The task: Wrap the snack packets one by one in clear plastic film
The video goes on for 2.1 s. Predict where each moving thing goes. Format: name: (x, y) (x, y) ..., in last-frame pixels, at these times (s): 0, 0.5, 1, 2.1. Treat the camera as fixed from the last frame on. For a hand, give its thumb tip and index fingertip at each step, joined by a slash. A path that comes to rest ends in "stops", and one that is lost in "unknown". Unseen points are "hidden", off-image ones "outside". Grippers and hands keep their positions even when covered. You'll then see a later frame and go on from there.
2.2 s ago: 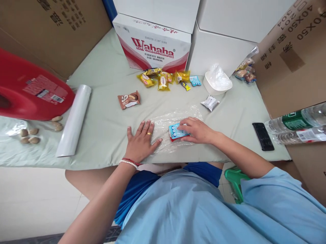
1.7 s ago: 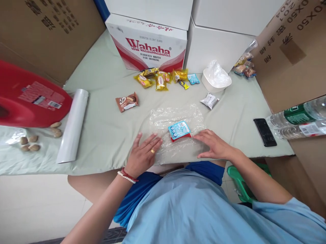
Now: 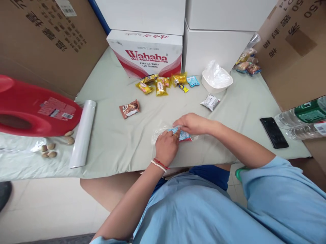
blue snack packet: (181, 134) (176, 133) (177, 133) (173, 132)
red and white snack packet: (185, 139) (174, 144) hidden hidden
clear plastic film sheet: (172, 133) (179, 136) (175, 138) (182, 133)
left hand: (179, 135)/(179, 134) (160, 134)/(156, 121) unknown
right hand: (180, 129)/(173, 129) (184, 140)/(172, 141) (179, 144)/(170, 138) (192, 130)/(191, 128)

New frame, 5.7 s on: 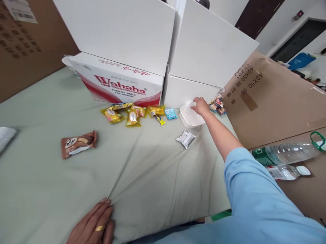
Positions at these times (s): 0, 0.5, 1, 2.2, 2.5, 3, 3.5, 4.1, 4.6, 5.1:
clear plastic film sheet: (190, 108) (190, 111) (196, 107) (180, 155) (174, 159) (172, 166) (172, 166) (172, 166) (172, 166) (173, 174)
white paper bowl with blue pattern: hidden (40, 85) (40, 85) (57, 103) (129, 183) (126, 192) (126, 180) (125, 212) (211, 220) hidden
crumpled wad of plastic film: hidden (33, 74) (33, 74) (76, 112) (129, 183) (130, 179) (191, 117) (191, 113) stops
left hand: (109, 219)/(114, 206) (111, 217)/(116, 205) (111, 216)/(117, 209) (61, 123)/(66, 119) (118, 202)/(130, 198) (122, 202)/(121, 180) (126, 196)/(133, 190) (128, 222)/(124, 233) (163, 192)/(165, 173) (165, 183)/(168, 180)
right hand: (193, 107)/(193, 103) (193, 107)/(189, 104) (201, 107)/(205, 107) (182, 157)/(184, 158) (176, 157)/(178, 147) (132, 187)/(129, 180) (194, 122)/(194, 115) (188, 137)/(189, 127) (224, 216)/(221, 218) unknown

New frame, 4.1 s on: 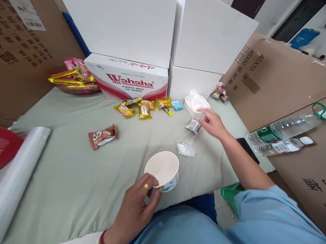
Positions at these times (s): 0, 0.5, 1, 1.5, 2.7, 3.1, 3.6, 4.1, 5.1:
clear plastic film sheet: (186, 148) (186, 148) (186, 156) (183, 169) (184, 165) (184, 165) (184, 163) (166, 149) (166, 149)
white paper bowl with blue pattern: (162, 171) (228, 176) hidden hidden hidden hidden hidden hidden hidden
translucent pink plastic bowl: (77, 86) (77, 86) (77, 86) (77, 86) (79, 115) (147, 102) (142, 102) (138, 114) (223, 110)
bunch of assorted snack packets: (74, 75) (74, 75) (74, 75) (74, 75) (78, 113) (140, 106) (153, 115) (142, 114) (142, 114)
left hand: (160, 186)/(159, 193) (183, 166)/(182, 152) (181, 164)/(183, 162) (175, 169)/(178, 168) (91, 135)/(89, 135) (129, 115)/(125, 119) (133, 125)/(135, 130) (143, 146)/(142, 148) (169, 163)/(168, 149)
right hand: (198, 120)/(197, 112) (238, 177)/(235, 180) unknown

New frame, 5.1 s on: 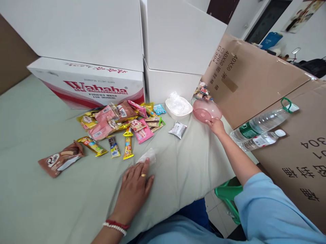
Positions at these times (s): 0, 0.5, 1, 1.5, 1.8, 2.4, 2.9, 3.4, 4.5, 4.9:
clear plastic film sheet: (148, 158) (148, 158) (148, 158) (148, 158) (152, 161) (151, 174) (143, 187) (144, 188) (146, 177) (142, 186)
translucent pink plastic bowl: (206, 110) (204, 101) (203, 97) (203, 94) (204, 97) stops
left hand: (151, 176)/(150, 160) (151, 176)/(153, 161) (150, 177)/(154, 159) (152, 175)/(154, 163) (150, 178)/(153, 172) (139, 182)/(130, 173) (138, 204)/(125, 179) (128, 194)/(133, 203) (103, 196)/(116, 195) (126, 208)/(130, 200)
right hand: (207, 120)/(208, 123) (203, 108)/(205, 109) (203, 103)/(205, 102) (201, 97)/(206, 96) (198, 108)/(193, 110) (149, 186)/(154, 182) (154, 184)/(161, 179) (151, 180)/(155, 170) (177, 169)/(180, 163) (140, 188)/(135, 171)

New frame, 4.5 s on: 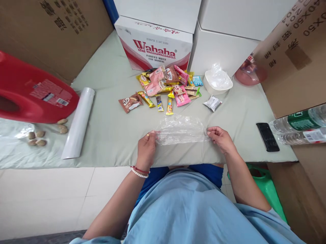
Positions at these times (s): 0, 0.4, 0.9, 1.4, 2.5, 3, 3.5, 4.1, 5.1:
clear plastic film sheet: (181, 131) (180, 133) (177, 136) (185, 148) (189, 145) (175, 140) (183, 139) (180, 138) (180, 138)
left hand: (155, 129)/(160, 134) (171, 140)/(171, 139) (158, 129)/(163, 137) (156, 128)/(157, 128) (181, 139)/(177, 144) (150, 122)/(150, 127) (172, 135)/(171, 129) (169, 135)/(167, 122) (164, 130)/(163, 119)
right hand: (207, 132)/(209, 130) (179, 132)/(176, 121) (195, 138)/(192, 139) (213, 148)/(214, 155) (189, 142)/(202, 126) (197, 137)/(204, 121) (198, 134)/(203, 121) (200, 147)/(196, 140) (184, 99)/(186, 103)

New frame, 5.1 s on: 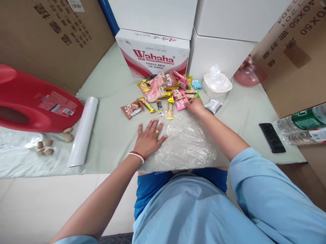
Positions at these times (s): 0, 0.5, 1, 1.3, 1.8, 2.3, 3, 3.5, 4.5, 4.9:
pink snack packet: (181, 101) (181, 133) (179, 138) (182, 140) (184, 143) stops
pink snack packet: (180, 79) (180, 79) (180, 79) (180, 79) (181, 79) (183, 134) (182, 137) (183, 135) stops
right hand: (184, 103)/(186, 107) (194, 135)/(194, 140) (182, 147)/(176, 135) (185, 149)/(179, 136) (184, 83)/(186, 79) (198, 136)/(192, 134) (183, 147)/(178, 131) (185, 145)/(180, 130) (209, 165)/(205, 157) (212, 157)/(210, 160)

